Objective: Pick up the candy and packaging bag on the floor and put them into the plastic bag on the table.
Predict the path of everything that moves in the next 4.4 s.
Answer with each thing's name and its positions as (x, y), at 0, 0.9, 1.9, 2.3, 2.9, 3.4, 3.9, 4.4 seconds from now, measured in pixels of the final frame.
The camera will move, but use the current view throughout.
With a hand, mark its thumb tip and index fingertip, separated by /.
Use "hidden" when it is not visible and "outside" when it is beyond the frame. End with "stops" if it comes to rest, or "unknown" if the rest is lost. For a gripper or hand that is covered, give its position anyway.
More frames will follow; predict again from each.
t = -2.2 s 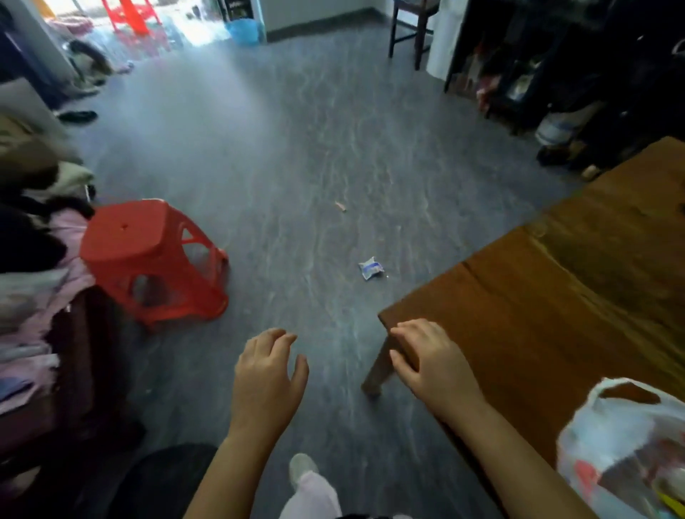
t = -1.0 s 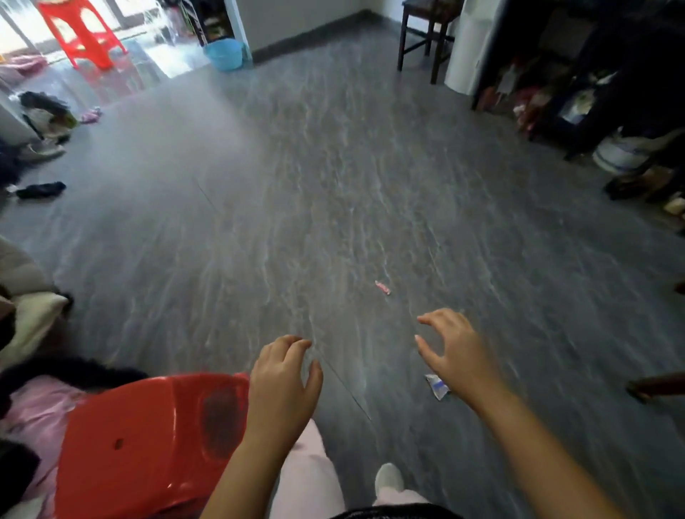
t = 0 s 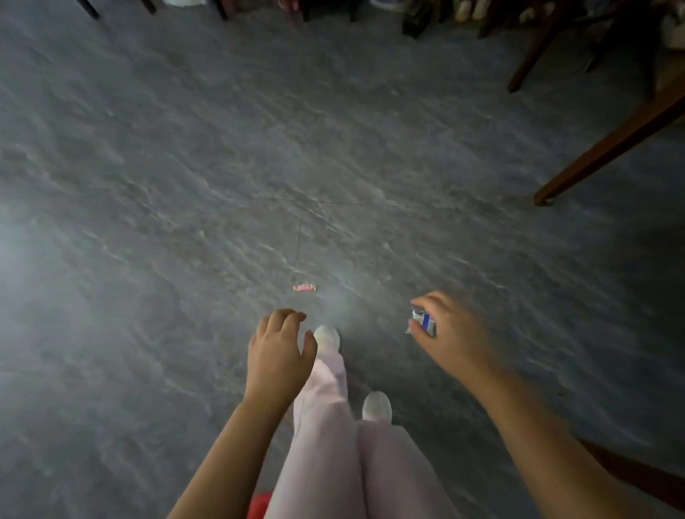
pink candy with yellow twisted ends: (305, 288) (305, 288) (343, 285) (386, 288) (393, 300) (388, 298) (392, 286) (388, 278)
left hand: (307, 333)/(300, 320) (300, 292)/(295, 290) (341, 290)/(338, 286) (384, 292)/(381, 288) (392, 303)/(389, 299) (388, 301)/(385, 297) (392, 290)/(390, 284) (386, 283)/(384, 275)
right hand: (411, 316)/(415, 300) (329, 280)/(330, 276) (369, 277)/(369, 269) (415, 304)/(421, 298) (409, 323)/(430, 316) (410, 320)/(422, 311) (418, 308)/(429, 300) (414, 308)/(429, 299)

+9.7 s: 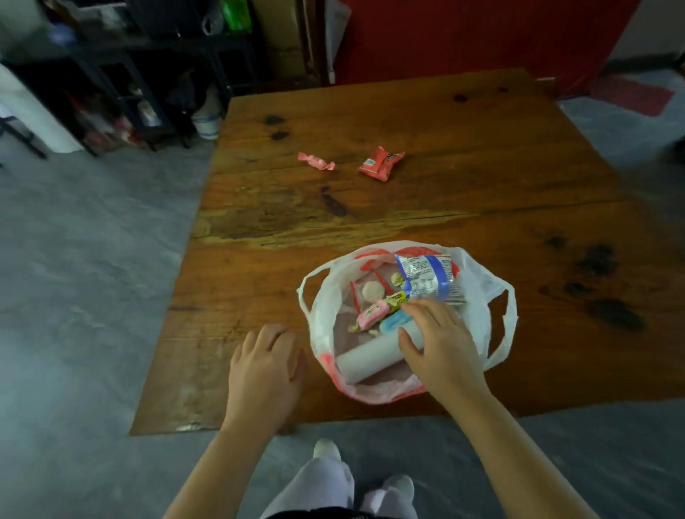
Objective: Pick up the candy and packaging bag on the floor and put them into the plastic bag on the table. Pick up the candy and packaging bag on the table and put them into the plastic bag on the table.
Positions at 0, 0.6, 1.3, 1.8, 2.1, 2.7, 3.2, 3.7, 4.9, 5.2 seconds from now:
salmon-pink wrapped candy: (316, 162) (316, 162) (316, 162) (316, 162) (316, 162) (316, 162) (316, 162) (323, 160) (310, 133) (286, 161)
red snack packet: (380, 164) (380, 164) (380, 164) (380, 164) (380, 164) (380, 164) (380, 164) (380, 164) (331, 187) (277, 211)
left hand: (298, 361)/(293, 345) (95, 455)/(88, 439) outside outside (40, 172)/(55, 177) (183, 128)/(196, 133) (278, 143)/(292, 138) (317, 161)/(324, 159) (305, 136)/(312, 133) (282, 162)/(287, 161)
right hand: (397, 333)/(404, 303) (188, 438)/(198, 403) (19, 378)/(48, 363) (73, 241)/(87, 227) (122, 192)/(133, 181) (213, 152)/(228, 149) (279, 163)/(296, 162) (313, 162)/(329, 163) (317, 179)/(341, 179) (267, 197)/(287, 205)

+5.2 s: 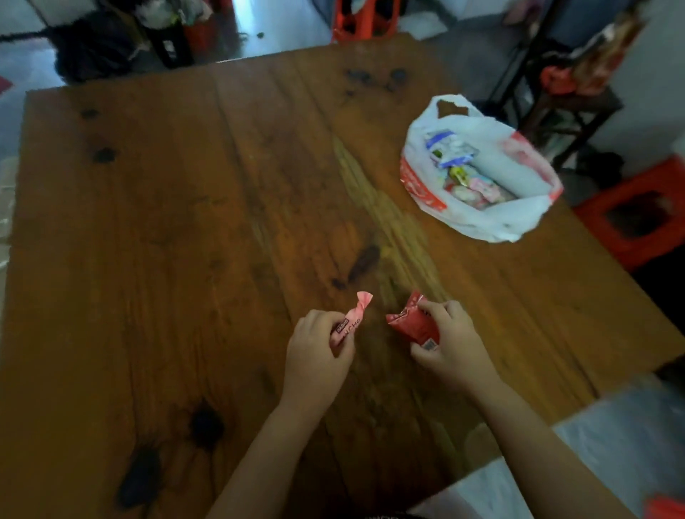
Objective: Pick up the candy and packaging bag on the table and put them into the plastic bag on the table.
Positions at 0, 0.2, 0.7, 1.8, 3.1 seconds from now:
salmon-pink wrapped candy: (348, 323) (419, 342) outside outside (485, 175)
red snack packet: (415, 323) (488, 354) outside outside (512, 116)
left hand: (352, 331)/(350, 320) (421, 351)/(421, 340) outside outside (492, 169)/(477, 177)
right hand: (408, 341)/(416, 297) (477, 371)/(494, 327) outside outside (530, 121)/(501, 100)

